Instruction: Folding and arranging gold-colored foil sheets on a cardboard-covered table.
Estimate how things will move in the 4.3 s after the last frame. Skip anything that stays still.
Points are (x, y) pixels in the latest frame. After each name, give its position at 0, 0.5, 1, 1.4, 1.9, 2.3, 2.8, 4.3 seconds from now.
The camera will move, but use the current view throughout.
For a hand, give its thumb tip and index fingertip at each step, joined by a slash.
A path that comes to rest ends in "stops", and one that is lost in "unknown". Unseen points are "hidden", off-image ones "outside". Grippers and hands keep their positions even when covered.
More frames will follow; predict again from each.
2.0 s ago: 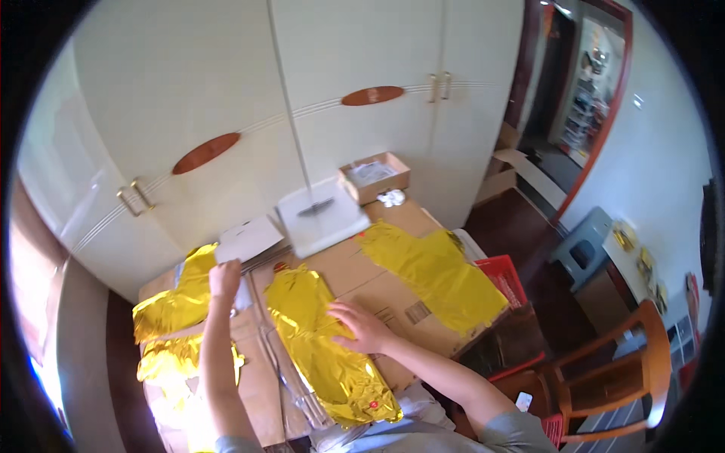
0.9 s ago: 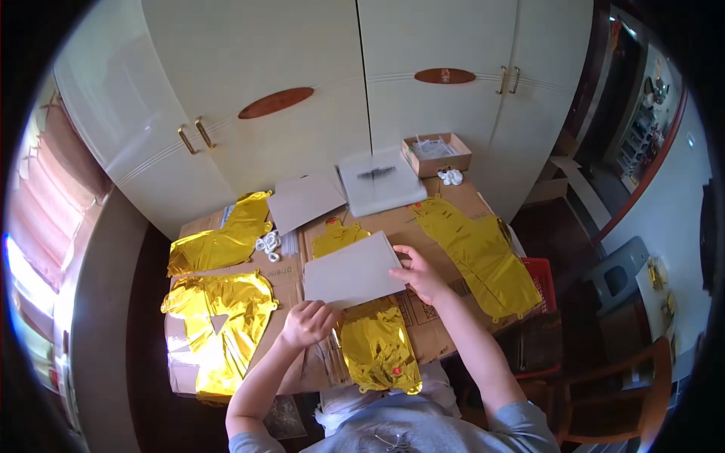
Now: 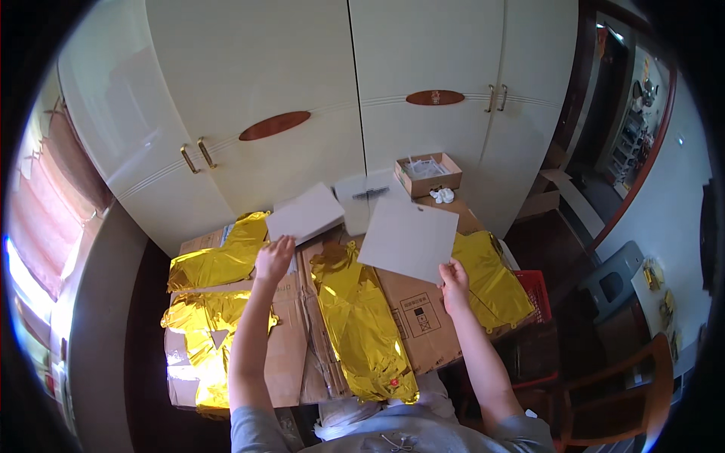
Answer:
grey-backed card with FALL print: (408, 239) (409, 244) (406, 244) (363, 269) (347, 297) (347, 296) stops
left hand: (289, 246)/(289, 242) (301, 238)/(301, 236) (305, 233)/(302, 230) (325, 289)/(304, 262) (325, 317)/(317, 297) (328, 318)/(321, 299) (329, 316)/(323, 295) (345, 328)/(347, 317)
right hand: (441, 264)/(441, 261) (437, 270)/(438, 263) (438, 271)/(438, 265) (406, 284)/(404, 276) (392, 308)/(392, 296) (392, 310)/(392, 297) (388, 315)/(387, 296) (387, 318)/(382, 309)

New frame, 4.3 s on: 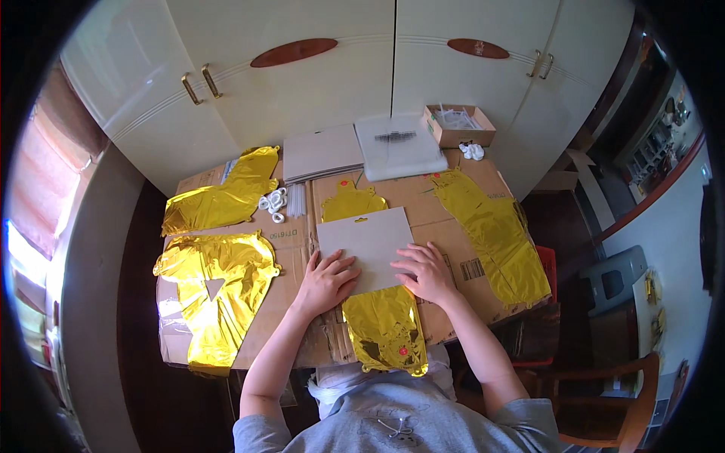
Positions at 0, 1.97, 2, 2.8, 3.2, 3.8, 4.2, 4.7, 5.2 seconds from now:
long gold foil balloon: (381, 314) (363, 250) (363, 249) (365, 268) (368, 266) (368, 262) (366, 261) stops
grey-backed card with FALL print: (366, 249) (368, 273) stops
left hand: (353, 284)/(356, 271) (334, 275)/(349, 263) (334, 275)/(348, 263) (337, 302)/(350, 287) (335, 300)/(347, 289) (403, 344)/(390, 303) (409, 345)/(400, 302) (411, 346)/(402, 301) (408, 341)/(402, 299)
right hand: (399, 276)/(395, 265) (379, 232)/(383, 222) (378, 234)/(382, 222) (380, 253)/(385, 242) (379, 251)/(382, 239) (381, 252)/(385, 240) (380, 260)/(388, 214) (391, 279)/(387, 225) (382, 236)/(390, 225)

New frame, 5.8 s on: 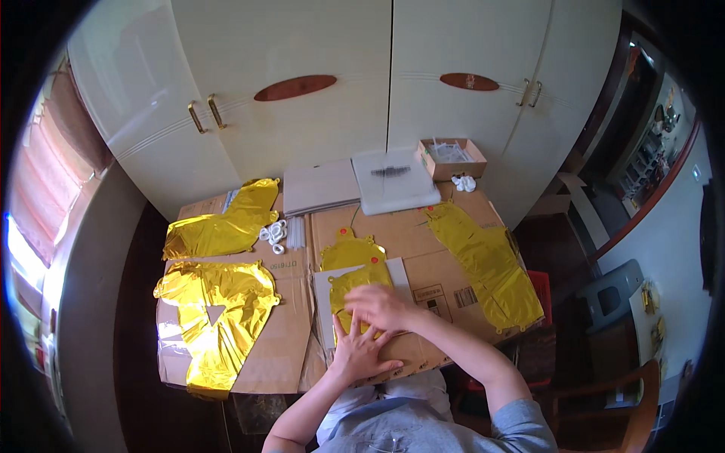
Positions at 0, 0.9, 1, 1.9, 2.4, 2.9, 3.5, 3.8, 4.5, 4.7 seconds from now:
long gold foil balloon: (356, 277) (350, 300) stops
grey-backed card with FALL print: (364, 301) (364, 301) (364, 301) (364, 301) (364, 301) (367, 312) (438, 205) (419, 264) (371, 345) (371, 342)
left hand: (402, 366)/(395, 325) (404, 366)/(391, 327) (403, 367)/(390, 326) (369, 340)/(345, 304) (408, 370)/(388, 329) (410, 379)/(394, 337) (410, 386)/(397, 344) (405, 378)/(388, 341) (376, 369)/(378, 341) (379, 366)/(379, 336)
right hand: (357, 309)/(352, 303) (345, 328)/(333, 313) (354, 318)/(341, 296) (373, 305)/(367, 283) (372, 300)/(373, 273) (385, 269)/(396, 261) (479, 209)/(478, 194) (485, 278)/(481, 273) (409, 381)/(403, 376) (408, 367)/(401, 358)

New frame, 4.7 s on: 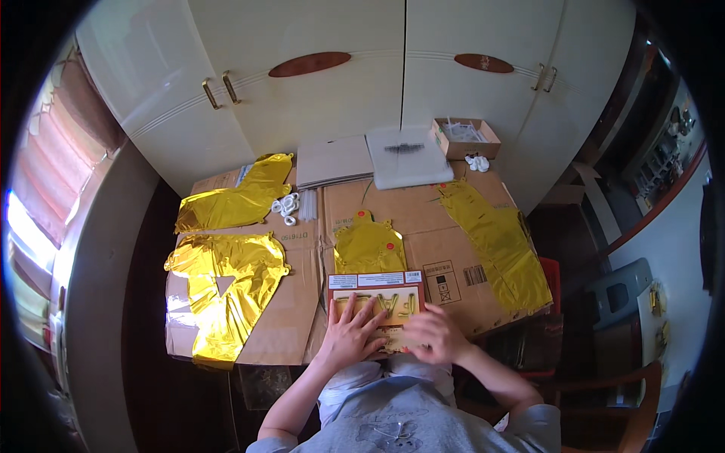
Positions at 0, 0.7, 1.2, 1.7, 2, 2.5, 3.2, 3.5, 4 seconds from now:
long gold foil balloon: (369, 248) (367, 240) (368, 238) (367, 237) (368, 237) (368, 235) (369, 286) stops
right hand: (413, 344)/(407, 333) (390, 249)/(393, 216) (389, 249)/(391, 213) (390, 248)/(390, 212) (389, 245)/(393, 209) (384, 234)/(384, 230) (395, 300)/(389, 295) (388, 325)/(390, 299) (387, 345)/(384, 309)

